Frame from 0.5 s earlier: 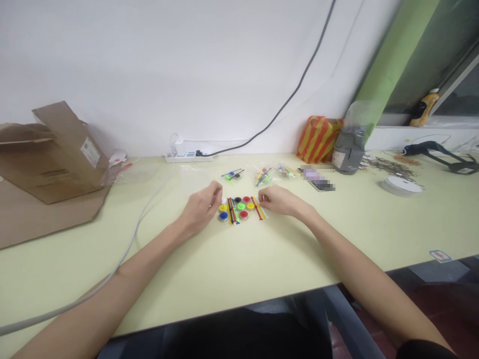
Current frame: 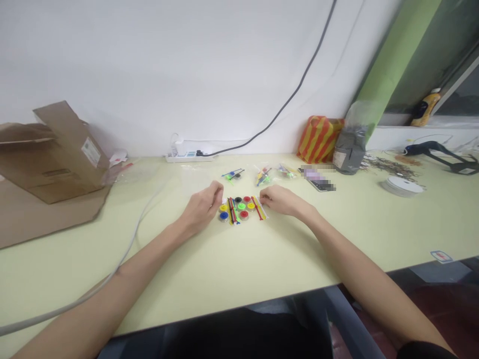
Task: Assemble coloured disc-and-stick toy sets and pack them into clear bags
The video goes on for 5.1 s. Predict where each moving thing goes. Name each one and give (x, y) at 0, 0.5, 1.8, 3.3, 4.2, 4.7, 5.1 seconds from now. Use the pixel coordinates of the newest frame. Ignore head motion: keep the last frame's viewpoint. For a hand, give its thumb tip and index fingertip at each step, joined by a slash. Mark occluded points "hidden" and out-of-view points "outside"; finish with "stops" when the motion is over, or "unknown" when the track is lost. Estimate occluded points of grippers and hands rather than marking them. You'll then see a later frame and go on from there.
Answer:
white plastic disc: hidden (226, 198) (255, 212) stops
black toy stick: (238, 173) (238, 173) (238, 173) (238, 173) (239, 180) (240, 184) (238, 192)
black plastic disc: (237, 177) (237, 177) (237, 177) (237, 177) (238, 180) (238, 182) (235, 198)
left hand: (221, 193)/(220, 197) (224, 186)/(231, 193) (213, 194)/(220, 197) (214, 196)/(221, 198) (208, 197)/(209, 187) (224, 194)/(224, 178) (239, 205)/(239, 201)
right hand: (265, 200)/(267, 207) (229, 206)/(229, 206) (262, 213)/(258, 215) (257, 210)/(256, 210) (239, 175)/(234, 177) (240, 178)/(240, 180) (236, 198)/(243, 202)

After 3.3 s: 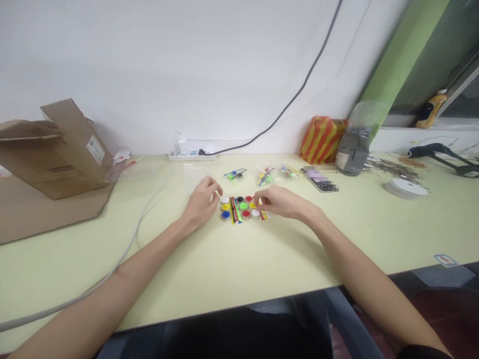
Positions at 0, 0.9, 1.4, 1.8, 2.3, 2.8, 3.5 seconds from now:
black toy stick: (240, 172) (242, 179) (242, 183) (241, 191) (262, 184) (272, 200) (265, 201)
black plastic disc: (239, 176) (240, 179) (241, 181) (237, 197) (221, 191) stops
left hand: (217, 194)/(223, 197) (210, 196)/(211, 186) (227, 193)/(227, 177) (241, 204)/(241, 200) (226, 194)/(229, 195) stops
right hand: (259, 209)/(258, 209) (242, 174)/(237, 176) (242, 177)/(243, 180) (239, 197)/(245, 201) (259, 183)/(264, 187) (275, 199)/(274, 199) (270, 201)/(267, 202)

